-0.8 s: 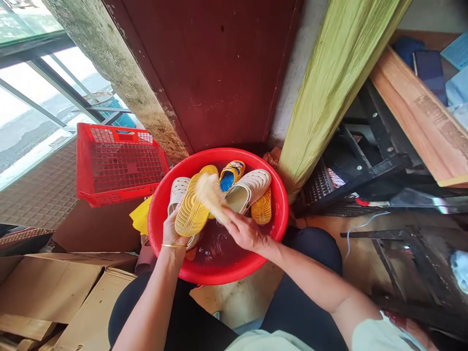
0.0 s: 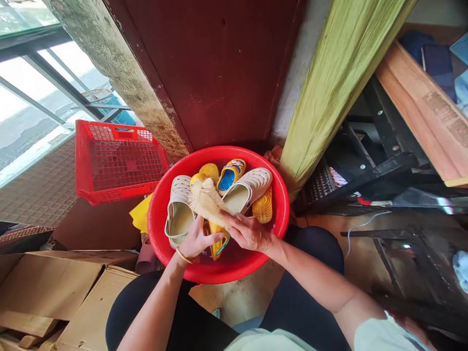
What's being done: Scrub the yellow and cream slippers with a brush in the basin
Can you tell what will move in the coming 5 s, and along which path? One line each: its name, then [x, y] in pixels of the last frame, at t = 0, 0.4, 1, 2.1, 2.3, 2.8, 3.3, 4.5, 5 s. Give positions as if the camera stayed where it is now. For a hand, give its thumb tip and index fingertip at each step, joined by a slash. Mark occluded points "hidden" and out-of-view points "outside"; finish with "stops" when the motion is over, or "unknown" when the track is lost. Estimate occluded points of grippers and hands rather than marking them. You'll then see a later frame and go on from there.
scrub brush with blue handle: [209, 203] [214, 196] [221, 226] [284, 167] [281, 167] [269, 175] [257, 181] [226, 199] [239, 179]
small yellow clog with teal insole: [216, 234] [202, 229] [207, 221] [210, 180] stops
small yellow clog with teal insole: [263, 206] [263, 206] [263, 206] [263, 206] [263, 206] hidden hidden [236, 234] [214, 219]
left hand: [223, 235]/[215, 202] [183, 209]/[197, 200] [192, 205]/[201, 197] [223, 188]/[216, 181] [272, 224]/[266, 212] [265, 211]/[263, 206] unknown
right hand: [229, 227]/[219, 210] [231, 222]/[222, 207] [223, 231]/[213, 222] [273, 178]/[276, 163] [271, 179]/[274, 163] [266, 193]/[264, 176] [262, 199]/[258, 182] [241, 215]/[233, 200] [244, 202]/[242, 186]

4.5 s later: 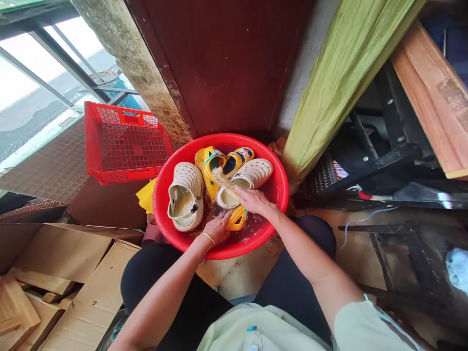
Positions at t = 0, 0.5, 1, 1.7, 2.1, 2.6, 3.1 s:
scrub brush with blue handle: [227, 184] [240, 165] [214, 176] [230, 169] [214, 188] [219, 179] [214, 199]
small yellow clog with teal insole: [235, 218] [214, 200] [212, 187] [212, 190] [201, 204] [214, 205] [189, 195]
left hand: [228, 234]/[232, 212] [206, 215]/[209, 202] [213, 200]/[211, 190] [211, 203]/[209, 192] [199, 197]/[201, 189] [212, 203]/[211, 190] [188, 192]/[191, 187]
right hand: [241, 200]/[234, 187] [243, 188]/[242, 172] [228, 198]/[220, 181] [238, 184]/[235, 169] [228, 208]/[218, 191] [237, 194]/[230, 179] [228, 218]/[218, 202]

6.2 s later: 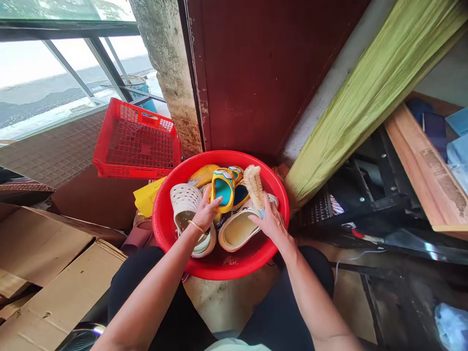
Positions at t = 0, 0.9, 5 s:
scrub brush with blue handle: [255, 190] [268, 153] [233, 198]
small yellow clog with teal insole: [223, 190] [236, 207] hidden
cream perforated clog: [244, 225] [227, 190] [222, 172]
cream perforated clog: [190, 214] [190, 214] [209, 218]
left hand: [225, 198]/[217, 182] [235, 216]/[235, 205] [224, 209]/[233, 208]
right hand: [253, 217]/[265, 192] [253, 176]/[265, 156] [241, 219]/[235, 206]

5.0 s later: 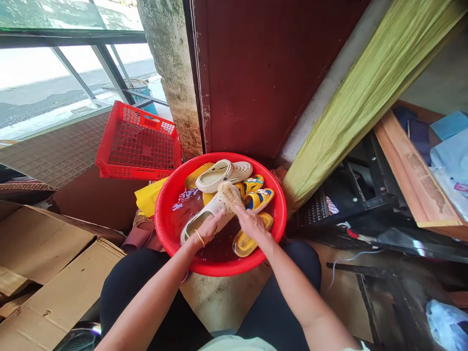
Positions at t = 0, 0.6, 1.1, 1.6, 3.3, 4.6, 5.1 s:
scrub brush with blue handle: [232, 199] [230, 206] [209, 218] [234, 202] [253, 208] [244, 202] [239, 206]
cream perforated clog: [208, 218] hidden hidden [201, 213] [218, 214] [219, 221] [215, 221]
right hand: [239, 219]/[234, 207] [242, 224]/[235, 212] [229, 235]/[221, 222] [238, 225]/[234, 211] [249, 221]/[251, 206] [246, 215]/[242, 201] [233, 226]/[237, 208]

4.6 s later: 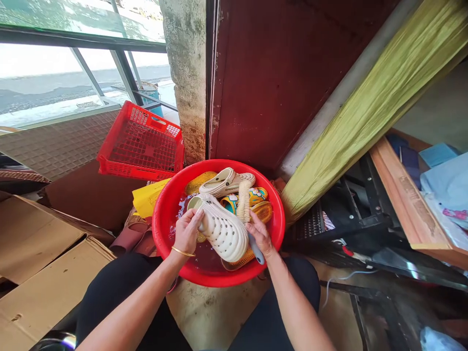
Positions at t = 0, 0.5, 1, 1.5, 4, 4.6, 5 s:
scrub brush with blue handle: [245, 210] [239, 214] [235, 202] [247, 205] [217, 217] [255, 198] [266, 196]
cream perforated clog: [219, 227] [214, 227] [218, 229] [220, 226] [202, 212] [203, 197] [201, 198]
left hand: [204, 212]/[203, 220] [224, 225]/[224, 229] [231, 229]/[232, 219] [225, 237]/[205, 207] [197, 204]/[200, 204] [208, 199]/[196, 181] unknown
right hand: [246, 223]/[242, 209] [232, 234]/[236, 215] [242, 222]/[238, 211] [249, 221]/[248, 206] [234, 238]/[227, 223] [257, 222]/[255, 207] [265, 218]/[266, 204]

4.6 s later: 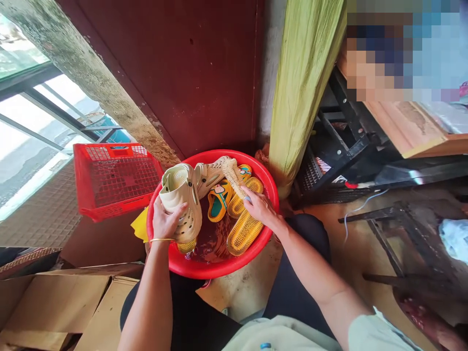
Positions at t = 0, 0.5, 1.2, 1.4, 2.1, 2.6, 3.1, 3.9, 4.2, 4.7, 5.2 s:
scrub brush with blue handle: [235, 179] [246, 172] [242, 176] [242, 173] [223, 187] [220, 192] [229, 190] [233, 193] [229, 196] [209, 218] [239, 188]
yellow cartoon slide slipper: [245, 231] [245, 231] [238, 223] [227, 218] [213, 212] [210, 215] [215, 213] [215, 206] [216, 208] [218, 208] [221, 211]
right hand: [246, 202]/[239, 188] [252, 194]/[249, 180] [250, 197]/[246, 182] [249, 195]/[245, 182] [231, 207]/[225, 197] [234, 213]/[227, 200] [237, 210]/[231, 200] [245, 212]/[238, 201] [244, 217]/[236, 206] [231, 239]/[219, 225] [247, 207]/[242, 195]

